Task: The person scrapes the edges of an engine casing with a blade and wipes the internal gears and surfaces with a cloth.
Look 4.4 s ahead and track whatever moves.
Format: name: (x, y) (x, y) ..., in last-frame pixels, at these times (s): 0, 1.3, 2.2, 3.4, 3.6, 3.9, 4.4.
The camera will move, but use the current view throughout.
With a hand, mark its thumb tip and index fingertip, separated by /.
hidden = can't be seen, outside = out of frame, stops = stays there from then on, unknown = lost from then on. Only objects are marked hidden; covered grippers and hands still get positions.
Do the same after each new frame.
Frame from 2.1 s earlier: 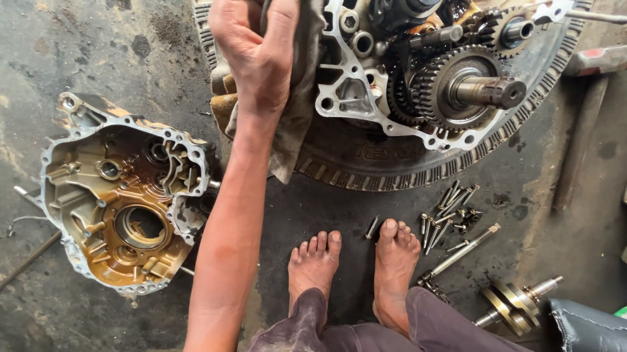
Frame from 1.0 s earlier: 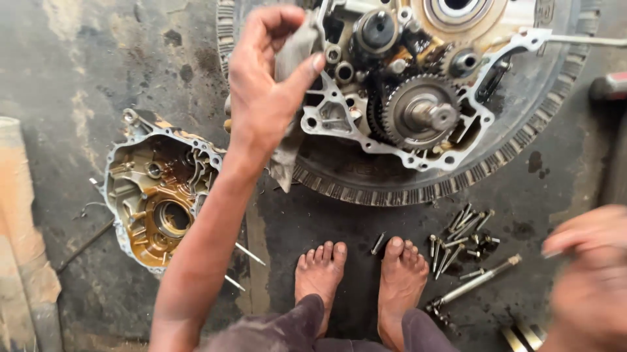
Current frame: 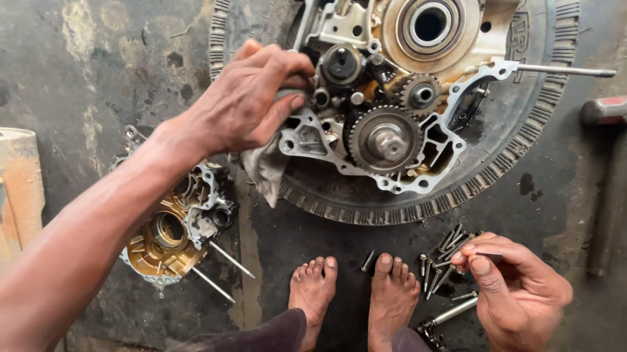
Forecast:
grey and yellow cloth rag: (266, 152) (261, 146) (264, 162) (257, 147) (253, 142) (250, 154) (253, 163)
thin metal scraper blade: (489, 255) (474, 271) (478, 275) (469, 274) (475, 276) stops
left hand: (301, 96)/(305, 66) (300, 94)/(294, 83) (293, 98)/(302, 89) (302, 117)/(279, 92) (286, 106)/(277, 87) (272, 111)/(275, 91) (288, 102)/(291, 94)
right hand: (476, 254)/(473, 252) (461, 271)/(459, 266) (468, 276)/(467, 271) (458, 275)/(456, 271) (465, 277)/(463, 272) stops

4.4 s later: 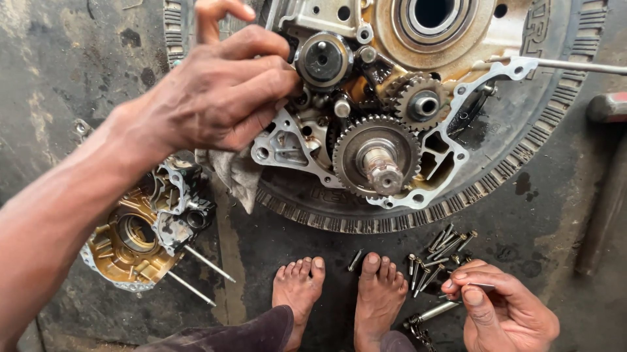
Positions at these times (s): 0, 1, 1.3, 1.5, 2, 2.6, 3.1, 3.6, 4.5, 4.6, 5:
grey and yellow cloth rag: (235, 168) (249, 101) (243, 107) (239, 106) (234, 113) (208, 100) (227, 83) (220, 73) (224, 156) (224, 159) (246, 77)
thin metal scraper blade: (480, 286) (478, 283) (479, 286) (482, 285) (478, 288) (470, 281) (464, 280) (462, 282) (462, 296) (466, 298) (472, 302)
left hand: (274, 95)/(277, 87) (282, 77)/(279, 36) (285, 81)/(288, 55) (290, 85)/(273, 46) (282, 80)/(286, 49) (288, 91)/(273, 52) (290, 120)/(271, 70) (305, 145)/(279, 72) (261, 65)/(270, 54) (264, 59)/(274, 52) (236, 56)/(193, 9)
right hand: (469, 286)/(466, 282) (467, 283)/(464, 278) (466, 285)/(465, 282) (469, 286)/(467, 282) (463, 287)/(462, 284) (459, 284)/(458, 281) (453, 284)/(450, 280) (450, 284)/(447, 280) (449, 299)/(446, 293) (451, 300)/(449, 294) (459, 303)/(456, 295)

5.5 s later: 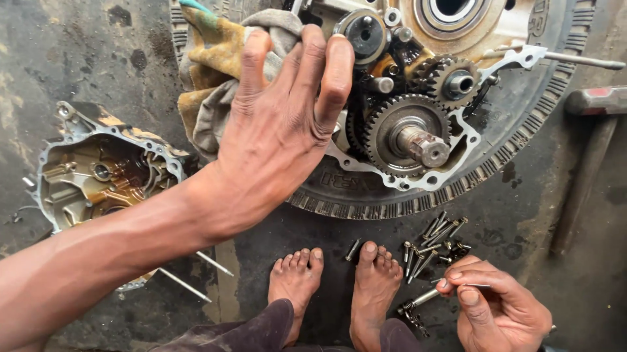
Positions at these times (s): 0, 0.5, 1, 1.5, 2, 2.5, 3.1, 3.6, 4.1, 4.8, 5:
grey and yellow cloth rag: (233, 73) (225, 59) (254, 81) (252, 63) (249, 84) (248, 91) (233, 87) (233, 87) (237, 109) (236, 72) (250, 59)
left hand: (309, 96)/(336, 49) (291, 78)/(329, 56) (284, 65)/(266, 22) (316, 213)/(339, 138) (338, 206)/(329, 138) (357, 206)/(364, 133) (346, 172)/(341, 92) (319, 122)/(303, 81) (244, 63)/(232, 41) outside/(224, 1) outside
right hand: (464, 287)/(461, 280) (476, 290)/(474, 282) (471, 285)/(469, 278) (463, 279)/(460, 273) (466, 283)/(462, 277) (473, 288)/(471, 282) (473, 298)/(467, 288) (468, 289)/(462, 280) (468, 288)/(463, 279) (463, 280)/(458, 274) (462, 279)/(457, 273)

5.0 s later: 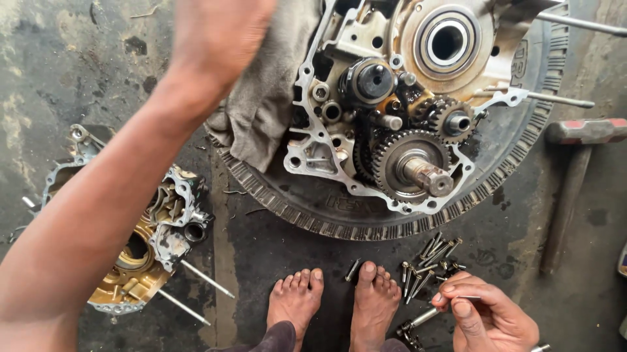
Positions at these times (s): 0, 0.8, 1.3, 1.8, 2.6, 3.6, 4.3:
grey and yellow cloth rag: (260, 93) (256, 113) (253, 126) (264, 84) (244, 105) (314, 73) (284, 66)
thin metal scraper blade: (469, 298) (469, 295) (471, 297) (464, 299) outside (492, 348) (565, 301)
right hand: (459, 299)/(454, 293) (460, 297)/(455, 291) (464, 299)/(458, 291) (454, 303)/(449, 294) outside (474, 335)/(480, 324) (539, 296)/(536, 278)

